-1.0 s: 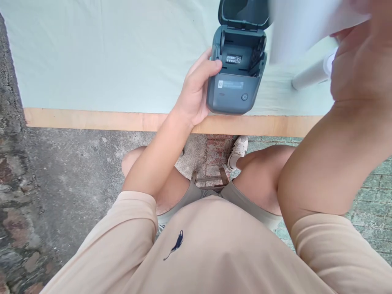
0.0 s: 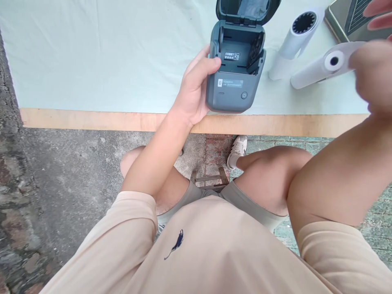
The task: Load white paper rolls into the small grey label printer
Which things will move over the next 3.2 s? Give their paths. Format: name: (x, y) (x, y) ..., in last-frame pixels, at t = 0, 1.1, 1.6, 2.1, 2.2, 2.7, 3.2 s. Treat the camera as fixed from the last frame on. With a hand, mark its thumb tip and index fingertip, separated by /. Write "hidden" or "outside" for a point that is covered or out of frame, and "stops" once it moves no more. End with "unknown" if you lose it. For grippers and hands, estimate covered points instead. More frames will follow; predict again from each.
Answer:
small grey label printer: (236, 64) (235, 65) (229, 76) (228, 71) (226, 73) (230, 55) (239, 63)
white paper roll with narrow core: (318, 69) hidden (245, 54) (241, 55) (241, 55) (217, 61) (236, 90)
left hand: (217, 59)/(224, 47) (215, 59)/(221, 52) (224, 63)/(236, 45) (221, 58)/(228, 44) (221, 59)/(227, 42) (213, 53)/(222, 52) (231, 82)/(233, 26)

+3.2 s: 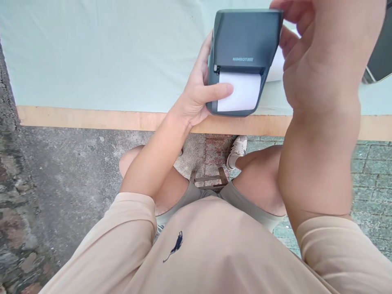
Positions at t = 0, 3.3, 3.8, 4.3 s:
small grey label printer: (243, 62) (238, 64) (237, 64) (234, 58)
white paper roll with wide black core: (276, 65) (276, 65) (260, 65) (234, 64)
white paper roll with narrow core: (239, 90) (332, 34) stops
left hand: (234, 81)/(236, 24) (210, 50)/(214, 78) (207, 52)/(217, 73) (217, 45)/(231, 51)

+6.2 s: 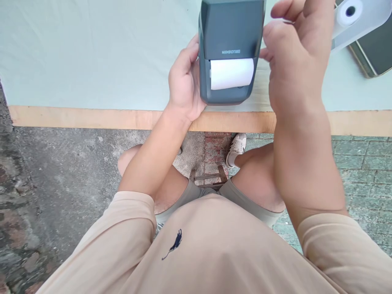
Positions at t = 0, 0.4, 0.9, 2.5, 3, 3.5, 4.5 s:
small grey label printer: (230, 51) (233, 56) (237, 65) (227, 54) (228, 53) (231, 56) (232, 58)
white paper roll with wide black core: (232, 73) (235, 59) (243, 54) (281, 62) (268, 72) stops
white paper roll with narrow core: (343, 20) (343, 20) (343, 20) (343, 20) (339, 21) (306, 25) (236, 35)
left hand: (202, 47)/(211, 46) (202, 47)/(208, 50) (201, 43)/(214, 70) (198, 39)/(214, 42) (203, 33)/(219, 35) (210, 39)/(219, 40) (211, 40)/(222, 34)
right hand: (270, 34)/(267, 2) (277, 13)/(275, 43) (257, 36)/(243, 40) (287, 75)/(299, 24) (328, 46)/outside unknown

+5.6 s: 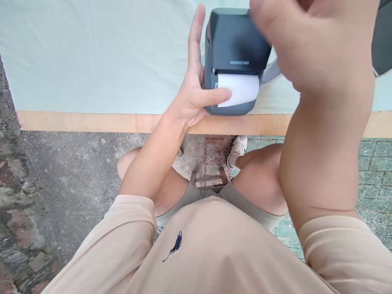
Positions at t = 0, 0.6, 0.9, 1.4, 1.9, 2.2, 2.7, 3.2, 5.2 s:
small grey label printer: (236, 62) (230, 68) (230, 62) (231, 67) (231, 65) (235, 73) (232, 64) (231, 63) (234, 67)
white paper roll with wide black core: (271, 72) (271, 72) (271, 72) (271, 72) (271, 72) (271, 72) (271, 72) (271, 72) (236, 65)
white paper roll with narrow core: (238, 88) (227, 94) (228, 87) (235, 54) (238, 54) (241, 66) (286, 44) (339, 17) (273, 40)
left hand: (230, 72)/(200, 3) (194, 57)/(208, 68) (204, 54)/(213, 64) (190, 44)/(203, 76) (190, 42)/(204, 75) (201, 47)/(207, 84) (208, 51)/(220, 56) (202, 53)/(209, 67) (221, 68)/(228, 45)
right hand: (272, 3)/(249, 8) (228, 72)/(227, 17) (249, 71)/(241, 13) outside (253, 33)/(240, 46) (247, 69)/(238, 47) unknown

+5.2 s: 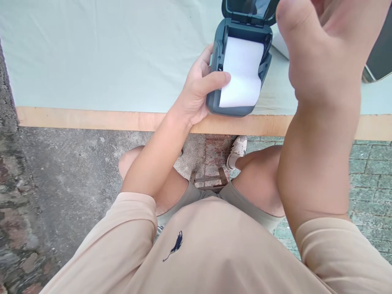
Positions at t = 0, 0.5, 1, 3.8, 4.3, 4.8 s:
small grey label printer: (239, 67) (239, 65) (236, 60) (237, 63) (236, 63) (234, 68)
white paper roll with wide black core: (242, 65) (233, 94) (231, 85) hidden hidden (342, 48)
white paper roll with narrow core: (280, 41) hidden hidden (307, 28) (279, 35) (255, 40)
left hand: (228, 67)/(235, 45) (228, 60)/(235, 46) (210, 57)/(217, 63) (213, 44)/(232, 42) (216, 44)/(231, 43) (219, 48)/(236, 44)

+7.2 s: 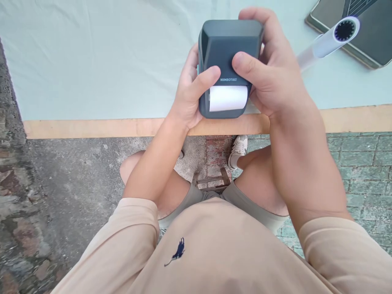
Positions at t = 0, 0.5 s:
left hand: (218, 71)/(223, 41) (198, 62)/(212, 54)

